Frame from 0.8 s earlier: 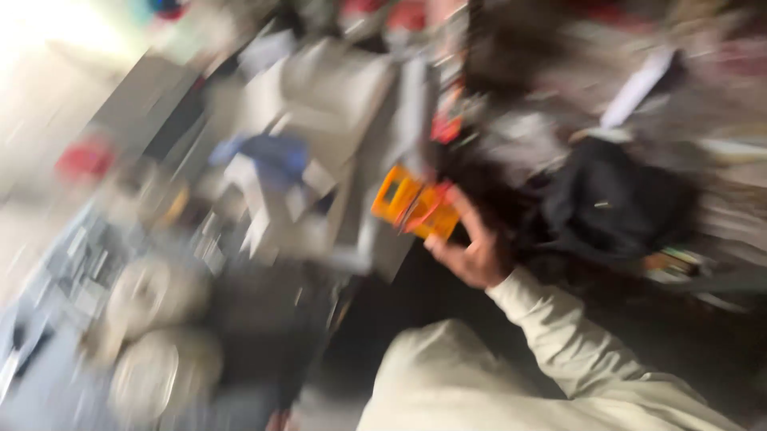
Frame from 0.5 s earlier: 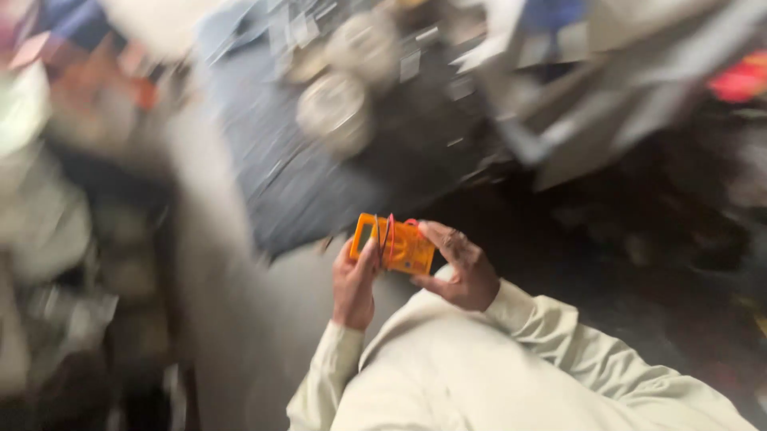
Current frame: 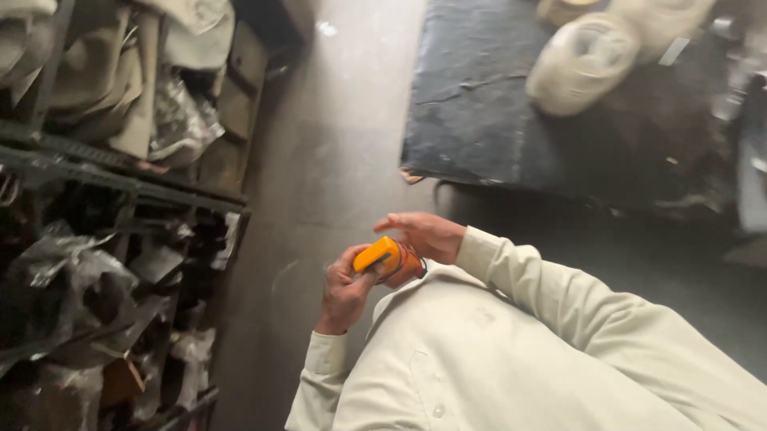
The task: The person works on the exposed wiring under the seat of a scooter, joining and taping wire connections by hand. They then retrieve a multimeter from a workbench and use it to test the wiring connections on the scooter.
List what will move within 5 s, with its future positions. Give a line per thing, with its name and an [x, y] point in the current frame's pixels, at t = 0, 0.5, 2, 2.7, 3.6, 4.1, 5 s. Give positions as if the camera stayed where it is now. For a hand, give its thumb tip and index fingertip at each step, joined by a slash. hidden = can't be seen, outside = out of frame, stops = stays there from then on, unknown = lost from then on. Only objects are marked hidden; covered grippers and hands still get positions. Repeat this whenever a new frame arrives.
yellow multimeter: [386, 257] [253, 136] outside outside outside outside outside
red and black test leads: [404, 260] [270, 131] outside outside outside outside outside
left hand: [381, 263]/[380, 247] [219, 132]/[228, 130] outside outside outside outside outside
right hand: [394, 217]/[378, 226] [302, 113]/[296, 113] outside outside outside outside outside

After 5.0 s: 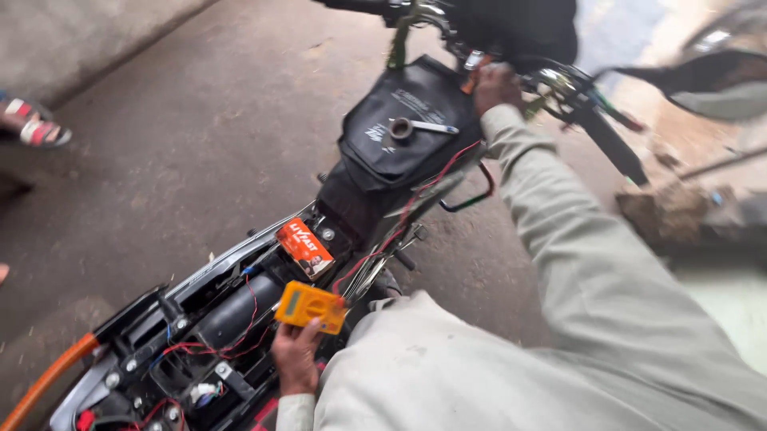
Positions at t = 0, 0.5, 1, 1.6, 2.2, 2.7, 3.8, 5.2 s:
yellow multimeter: [310, 308] [352, 264] [315, 289] [252, 324] [273, 294] stops
red and black test leads: [407, 210] hidden hidden [241, 325] [194, 402] [193, 401] [215, 370] [199, 397]
left hand: [316, 318]/[303, 303] [352, 277]/[337, 269] [314, 308]/[303, 302] [243, 346]/[233, 348] [182, 409]/[188, 398] [185, 413]/[180, 402] [192, 408]/[190, 408] [196, 414]/[194, 413]

